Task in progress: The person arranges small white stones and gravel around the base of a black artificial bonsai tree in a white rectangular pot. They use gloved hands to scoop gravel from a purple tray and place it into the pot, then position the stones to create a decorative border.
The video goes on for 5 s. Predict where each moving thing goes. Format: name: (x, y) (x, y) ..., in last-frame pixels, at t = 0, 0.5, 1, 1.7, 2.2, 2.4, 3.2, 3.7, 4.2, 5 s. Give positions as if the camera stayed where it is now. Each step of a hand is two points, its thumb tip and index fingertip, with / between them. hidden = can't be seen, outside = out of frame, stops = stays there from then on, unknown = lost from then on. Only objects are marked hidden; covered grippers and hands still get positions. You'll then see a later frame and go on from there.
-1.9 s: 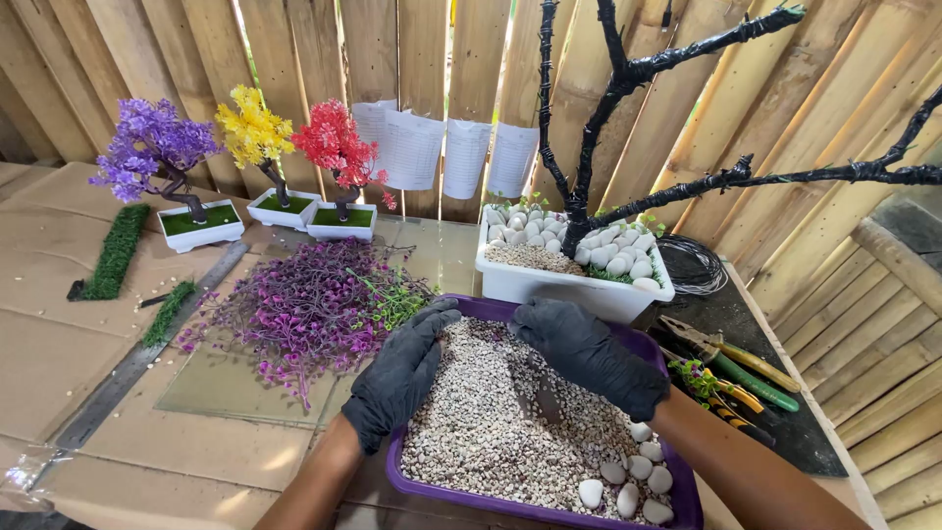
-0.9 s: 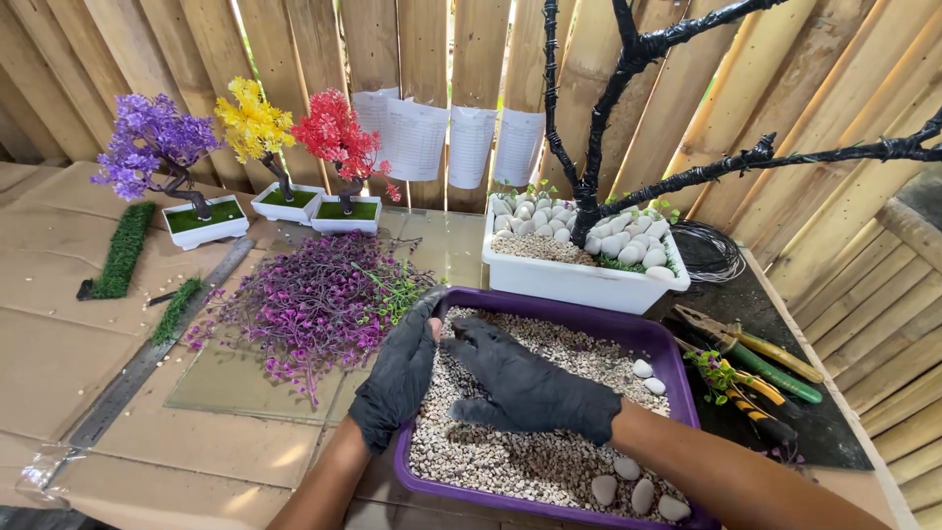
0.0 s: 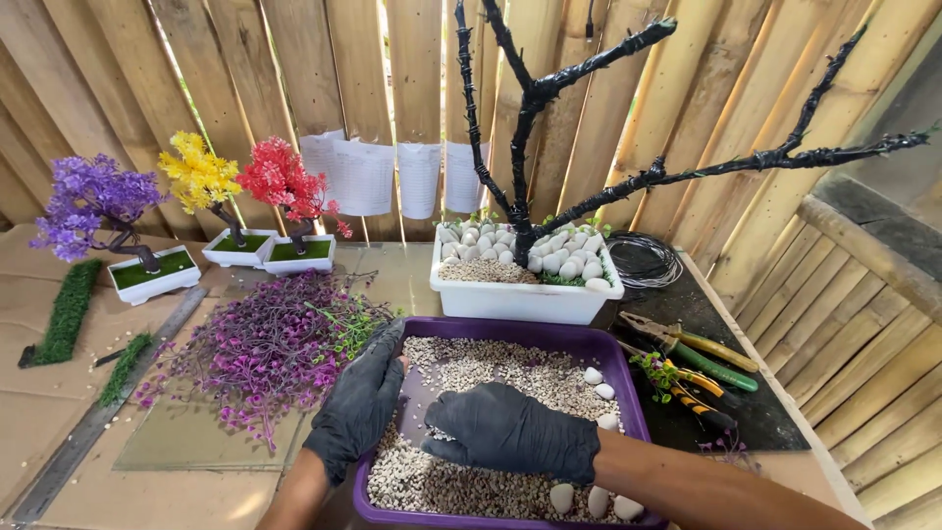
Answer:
handful of beige gravel: (439, 433) (484, 403) (528, 270) (548, 257) (579, 263) (571, 278) stops
left hand: (402, 359)/(402, 322) (420, 347)/(406, 295) (495, 302)/(494, 255) (527, 297)/(521, 249) (537, 311)/(546, 268) (561, 315)/(574, 274) (555, 323)/(568, 276) (562, 316)/(579, 276) (527, 324)/(544, 278) (444, 317)/(440, 271)
right hand: (425, 443)/(442, 431) (462, 408)/(484, 406) (512, 273)/(518, 262) (523, 254)/(539, 255) (545, 256)/(540, 249) (574, 257)/(560, 243) (567, 334)/(571, 278) (574, 324)/(571, 267) (555, 333)/(551, 279) (463, 496)/(434, 475)

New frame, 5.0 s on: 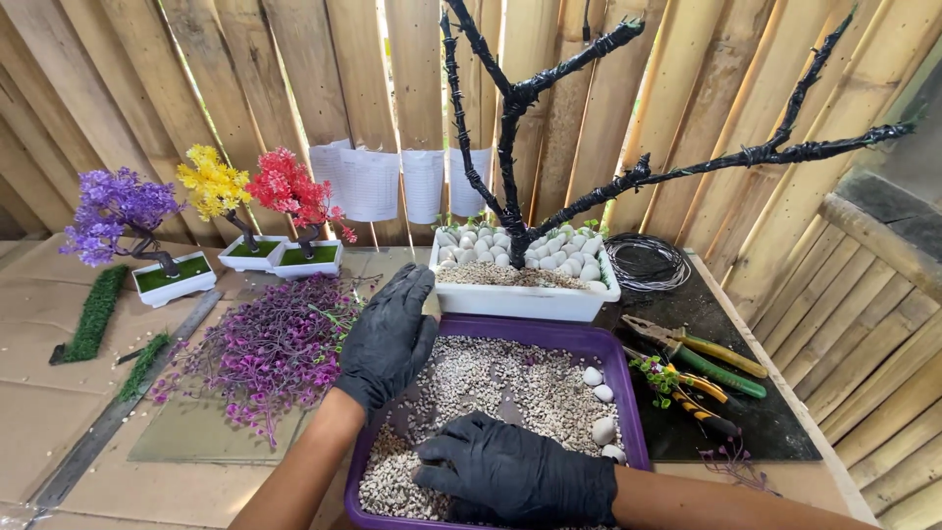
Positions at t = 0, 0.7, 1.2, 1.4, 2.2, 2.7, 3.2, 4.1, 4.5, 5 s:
handful of beige gravel: hidden (438, 432) (439, 425) (442, 442) (460, 264) (459, 263) (456, 262) (480, 271) (480, 271) hidden
left hand: (433, 318)/(430, 273) (439, 323)/(427, 273) (440, 321)/(429, 270) (442, 322)/(429, 271) (449, 328)/(431, 272) (448, 331)/(430, 274) (448, 332)/(429, 276) (442, 328)/(428, 271) (482, 306)/(484, 248) (494, 302)/(502, 263)
right hand: (448, 496)/(420, 474) (439, 444)/(454, 434) (442, 433)/(459, 424) (441, 459)/(471, 446) (468, 260)/(472, 250) (476, 256)/(478, 247) (475, 250)/(475, 240) (498, 255)/(480, 239) (508, 308)/(501, 281) (498, 334)/(500, 274)

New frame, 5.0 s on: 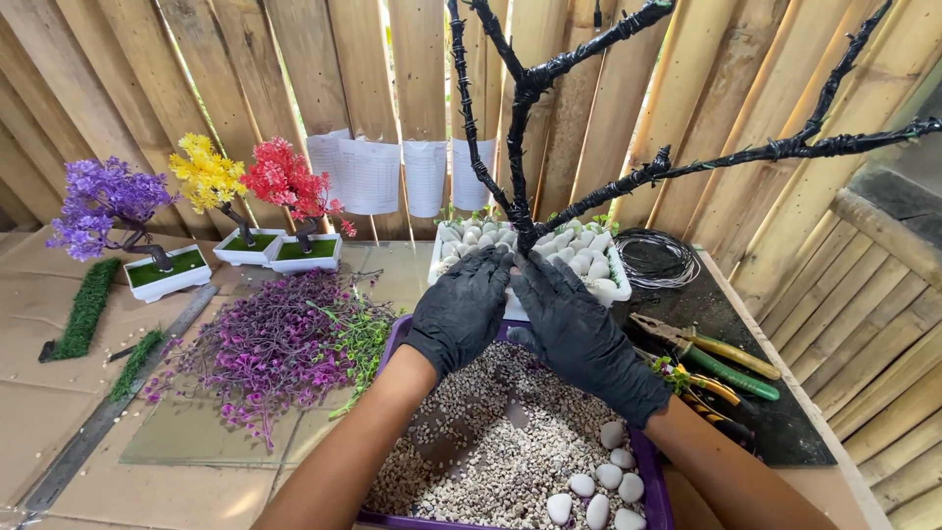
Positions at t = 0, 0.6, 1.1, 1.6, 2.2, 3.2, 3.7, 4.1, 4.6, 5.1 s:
left hand: (502, 301)/(511, 261) (528, 323)/(527, 256) (512, 322)/(516, 263) (518, 310)/(525, 254) (497, 319)/(510, 260) (487, 326)/(501, 266) (486, 327)/(499, 266) (483, 330)/(497, 266) (489, 331)/(503, 266) (496, 327)/(515, 265)
right hand: (506, 335)/(510, 273) (541, 314)/(548, 260) (527, 316)/(527, 262) (517, 302)/(517, 258) (520, 307)/(517, 264) (529, 313)/(523, 274) (540, 319)/(524, 278) (537, 323)/(525, 276) (525, 322)/(516, 277) (536, 316)/(524, 271)

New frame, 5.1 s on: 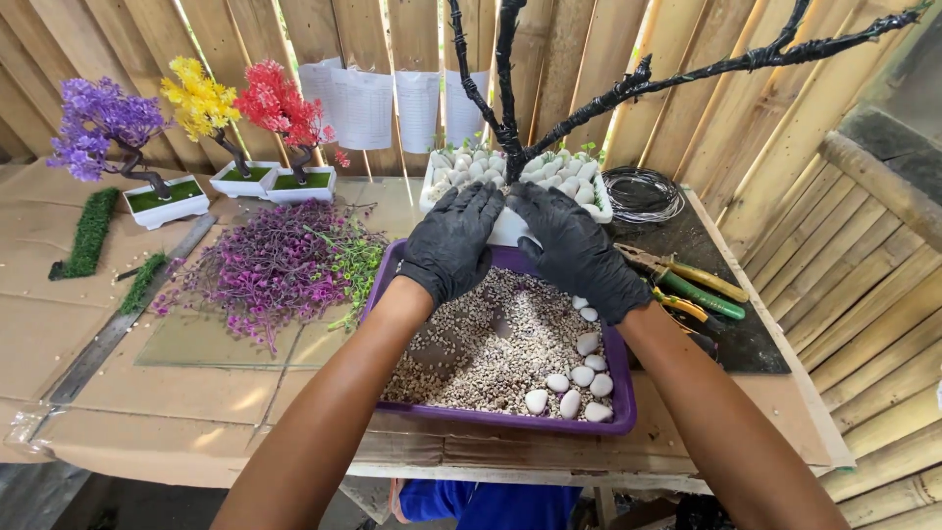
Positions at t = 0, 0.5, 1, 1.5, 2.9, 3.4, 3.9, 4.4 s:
handful of beige gravel: hidden hidden hidden hidden (433, 320) (447, 181) (457, 189) (461, 194)
left hand: (484, 252)/(502, 192) (499, 250)/(513, 189) (479, 246)/(493, 190) (461, 242)/(484, 192) (433, 235)/(448, 196) (435, 235)/(445, 192) (436, 239)/(446, 194) (447, 233)/(449, 190)
right hand: (520, 239)/(510, 197) (517, 234)/(521, 184) (519, 242)/(519, 190) (462, 315)/(468, 290) (430, 348)/(443, 343) (449, 186)/(451, 175) (462, 184)/(462, 170) (465, 179)/(466, 163)

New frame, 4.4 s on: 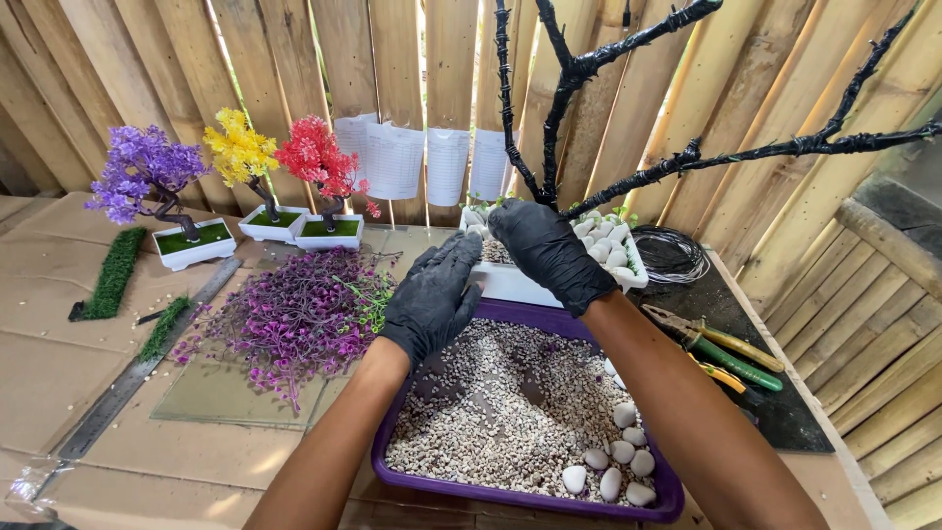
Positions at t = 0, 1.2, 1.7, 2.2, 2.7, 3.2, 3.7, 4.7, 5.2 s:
handful of beige gravel: hidden hidden (518, 424) (522, 403) (600, 249) (611, 261) (597, 267) stops
left hand: (479, 287)/(482, 244) (496, 276)/(530, 246) (499, 287)/(516, 243) (507, 284)/(531, 244) (497, 285)/(519, 250) (500, 287)/(521, 249) (511, 296)/(513, 225) (464, 362)/(461, 319) (460, 371)/(452, 321)
right hand: (492, 229)/(492, 213) (525, 400)/(524, 394) (530, 423)/(524, 429) (543, 398)/(513, 401) (586, 248)/(589, 241) (599, 263)/(599, 259) (537, 421)/(522, 356) (451, 467)/(445, 464) (486, 478)/(510, 477)

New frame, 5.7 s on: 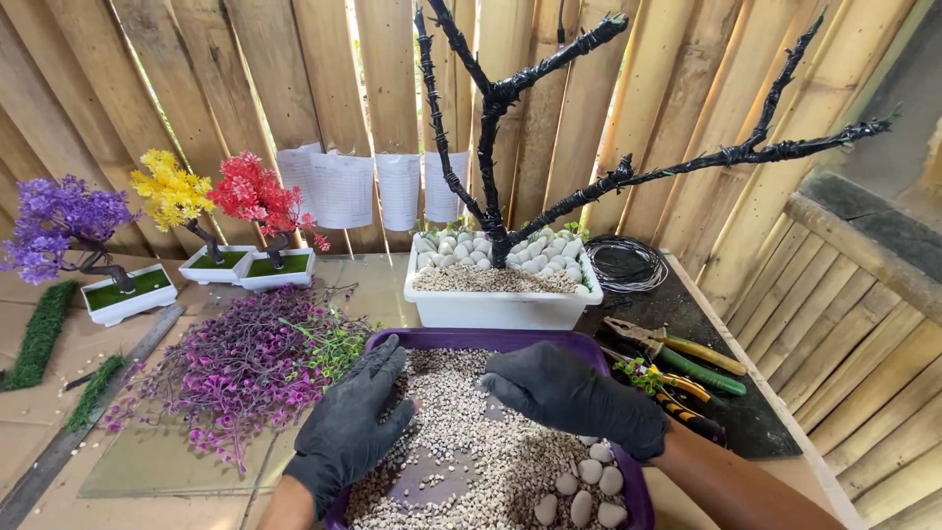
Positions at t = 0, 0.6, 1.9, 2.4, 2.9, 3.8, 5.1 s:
handful of beige gravel: (490, 386) (582, 244) (549, 256) (542, 257) (552, 269) (561, 277) (561, 277)
right hand: (485, 378)/(510, 394) (586, 205)/(576, 224) (541, 232)/(550, 246) (537, 240)/(547, 248) (540, 237)/(539, 241) (547, 235)/(547, 236) (549, 212)/(542, 212)

